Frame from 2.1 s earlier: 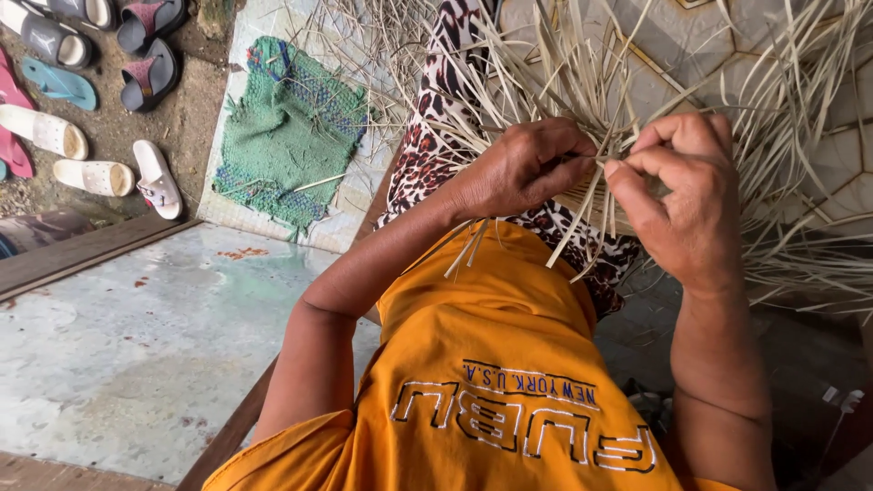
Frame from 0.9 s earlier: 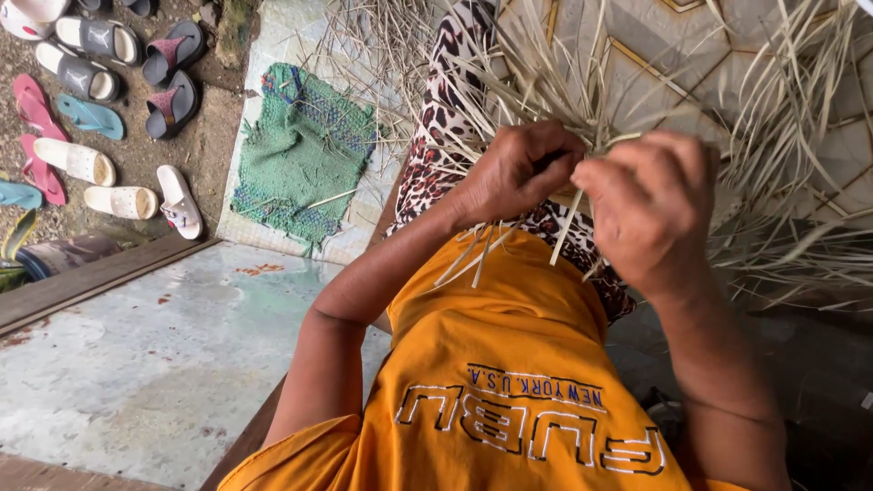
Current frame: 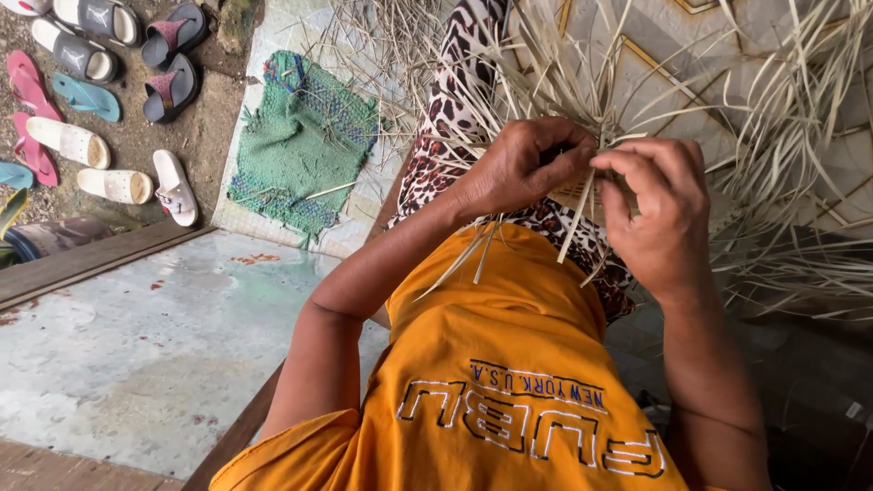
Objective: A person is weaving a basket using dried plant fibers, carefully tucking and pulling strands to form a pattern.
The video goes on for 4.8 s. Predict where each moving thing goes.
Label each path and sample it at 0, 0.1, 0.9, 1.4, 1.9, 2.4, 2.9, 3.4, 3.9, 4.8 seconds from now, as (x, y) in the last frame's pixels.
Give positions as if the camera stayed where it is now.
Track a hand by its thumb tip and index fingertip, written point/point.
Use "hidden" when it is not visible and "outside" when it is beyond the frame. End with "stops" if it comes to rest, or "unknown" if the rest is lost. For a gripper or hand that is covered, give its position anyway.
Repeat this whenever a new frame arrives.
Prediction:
partly woven straw basket: (593, 177) (585, 178) (572, 196) (570, 197) (570, 201) (570, 199) (570, 177) (577, 182) (574, 188) (559, 192)
left hand: (590, 151)/(595, 159) (586, 155)/(590, 162) (554, 184)/(564, 185) (549, 184)/(558, 182) (553, 190)/(545, 207) (551, 189)/(549, 199) (548, 176)/(557, 185) (559, 174)/(557, 186) (560, 171)/(557, 189) (553, 185)/(545, 205)
right hand: (609, 170)/(604, 160) (597, 170)/(590, 169) (573, 174)/(582, 170) (570, 173)/(579, 171) (576, 177)/(573, 164) (578, 173)/(579, 161) (555, 195)/(560, 201) (558, 206)/(547, 218) (574, 190)/(569, 188) (564, 195)/(561, 195)

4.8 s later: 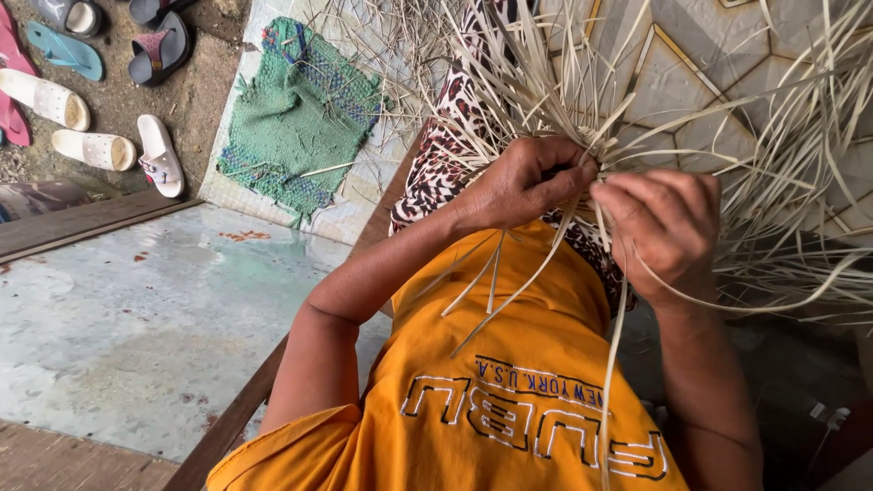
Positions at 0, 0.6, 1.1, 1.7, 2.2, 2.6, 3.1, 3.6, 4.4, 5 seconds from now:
partly woven straw basket: (597, 180) (586, 199) (579, 205) (600, 189) (589, 190) (571, 202) (553, 197) (550, 199) (574, 208) (586, 190)
left hand: (595, 171)/(581, 192) (574, 197)/(564, 206) (562, 196)/(557, 210) (566, 180)/(566, 194) (557, 188)/(550, 191) (549, 202)/(541, 207) (539, 221)/(548, 228) (542, 208)/(543, 204) (548, 195)/(548, 189) (569, 178)/(550, 197)
right hand: (601, 184)/(599, 183) (584, 179)/(604, 169) (578, 195)/(586, 178) (580, 230)/(562, 219) (586, 210)/(564, 213) (573, 186)/(574, 179) (559, 226)/(565, 207) (562, 215)/(551, 189) (569, 192)/(560, 184) (538, 212)/(510, 207)

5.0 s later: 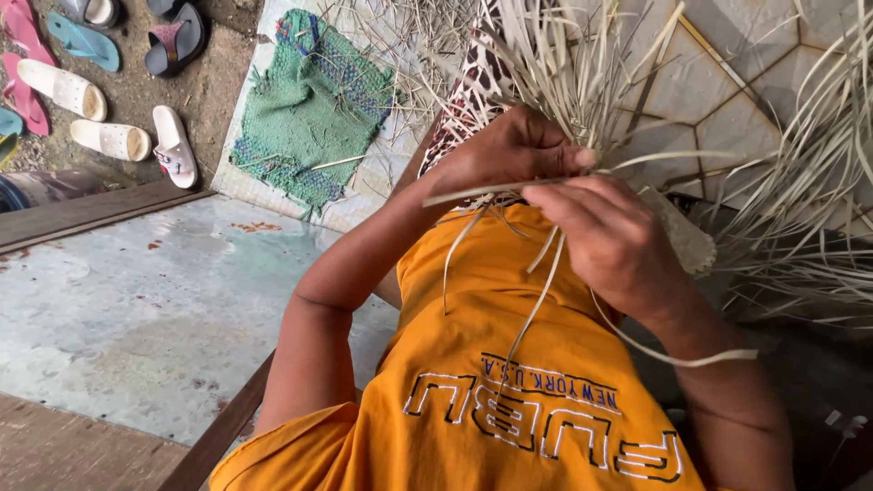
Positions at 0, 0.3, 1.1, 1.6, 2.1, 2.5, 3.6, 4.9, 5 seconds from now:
partly woven straw basket: (607, 177) (587, 177) (589, 185) (601, 187) (593, 179) (594, 179) (615, 188) (602, 180) (601, 180)
left hand: (588, 166)/(568, 186) (580, 186)/(562, 190) (574, 176)/(568, 175) (585, 180)/(588, 179) (583, 169)/(590, 160) (580, 176)/(586, 163) (588, 177)/(590, 185) (557, 185)/(566, 179) (560, 185)/(569, 181)
right hand: (557, 200)/(528, 193) (575, 185)/(595, 185) (592, 148)/(607, 150) (616, 145)/(606, 140) (610, 163)/(617, 167) (611, 163)/(619, 167) (605, 150)/(621, 141) (604, 202)/(611, 198) (584, 217)/(593, 215)

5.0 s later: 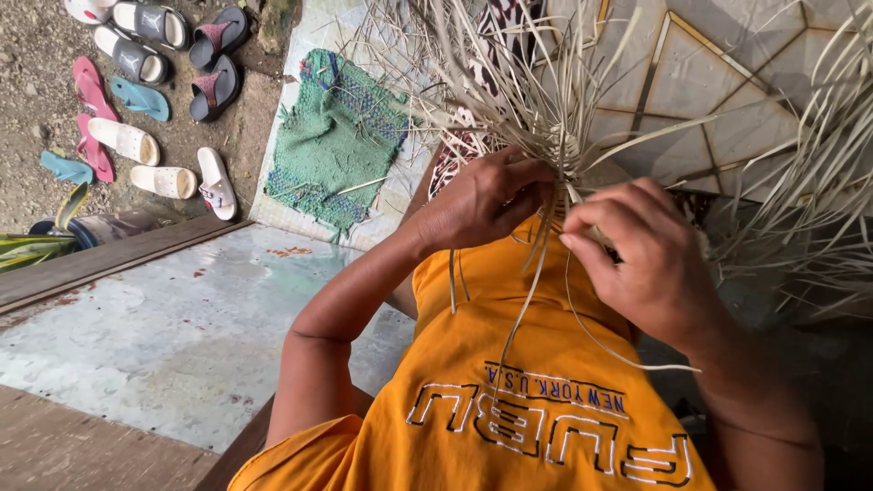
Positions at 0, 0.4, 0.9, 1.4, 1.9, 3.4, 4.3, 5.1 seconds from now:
partly woven straw basket: (584, 184) (588, 182) (587, 197) (582, 202) (582, 203) (577, 199) (575, 204) (577, 209)
left hand: (545, 192)/(556, 188) (563, 194)/(571, 199) (564, 201)/(556, 213) (560, 196)/(551, 212) (564, 195)/(542, 211) (570, 191)/(546, 207) (554, 193)/(528, 213) (554, 207)/(541, 208)
right hand: (570, 222)/(577, 219) (571, 199)/(563, 198) (584, 176)/(582, 164) (592, 181)/(577, 166) (571, 209)/(580, 179) (585, 190)/(577, 196) (564, 203)/(570, 181) (600, 203)/(571, 200)

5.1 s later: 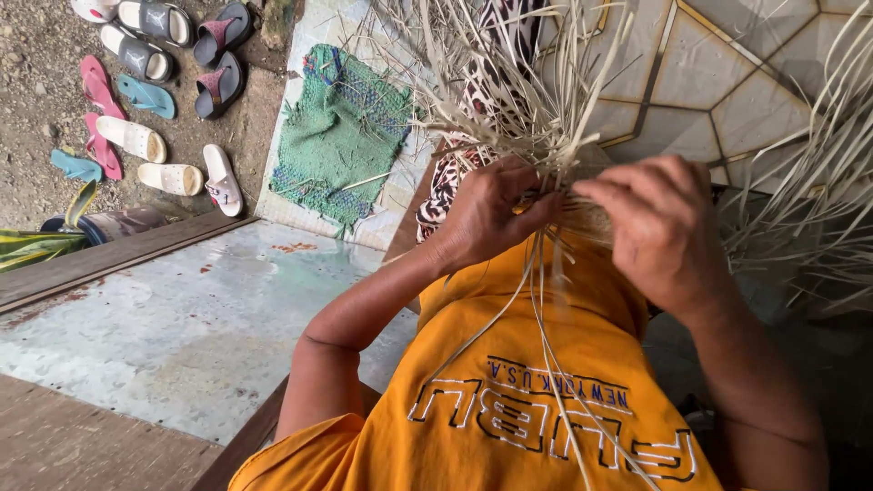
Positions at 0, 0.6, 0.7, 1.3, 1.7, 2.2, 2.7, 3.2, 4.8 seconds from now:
partly woven straw basket: (580, 202) (587, 213) (587, 218) (593, 203) (578, 186) (561, 198) (564, 217) (572, 211) (609, 139)
left hand: (557, 199)/(544, 200) (548, 208)/(547, 207) (557, 223)/(560, 212) (549, 211)/(547, 215) (550, 205)/(541, 208) (567, 305)/(584, 287) (556, 293)/(560, 291) (571, 277)/(565, 287) (562, 224)/(575, 210)
right hand: (604, 195)/(574, 192) (586, 191)/(557, 176) (573, 190)/(559, 191) (576, 208)/(565, 218) (562, 169)/(551, 166) (603, 164)/(578, 167) (575, 206)/(589, 200) (615, 222)/(624, 207) (855, 137)/(818, 129)

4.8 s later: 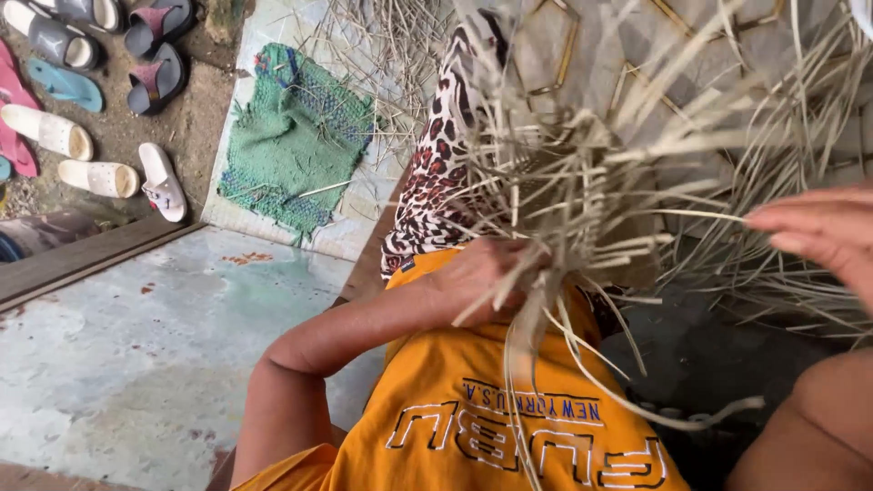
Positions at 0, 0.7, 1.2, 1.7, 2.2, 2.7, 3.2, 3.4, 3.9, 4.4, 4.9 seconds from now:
partly woven straw basket: (573, 205) (580, 240) (598, 233) (651, 128) (710, 102) (709, 87) (709, 90) (697, 86) (677, 86) (687, 84) (674, 114)
left hand: (528, 280)/(541, 269) (546, 322)/(527, 334) (525, 301)/(556, 292) (581, 160)/(581, 174) (633, 134)/(621, 155) (637, 126)/(631, 149) (639, 105)/(628, 132) (628, 116)/(622, 136) (608, 134)/(599, 127) (610, 132)/(610, 122) (621, 123)/(615, 125)
right hand: (775, 233)/(747, 219) (582, 251)/(607, 249) (625, 232)/(585, 245) unknown

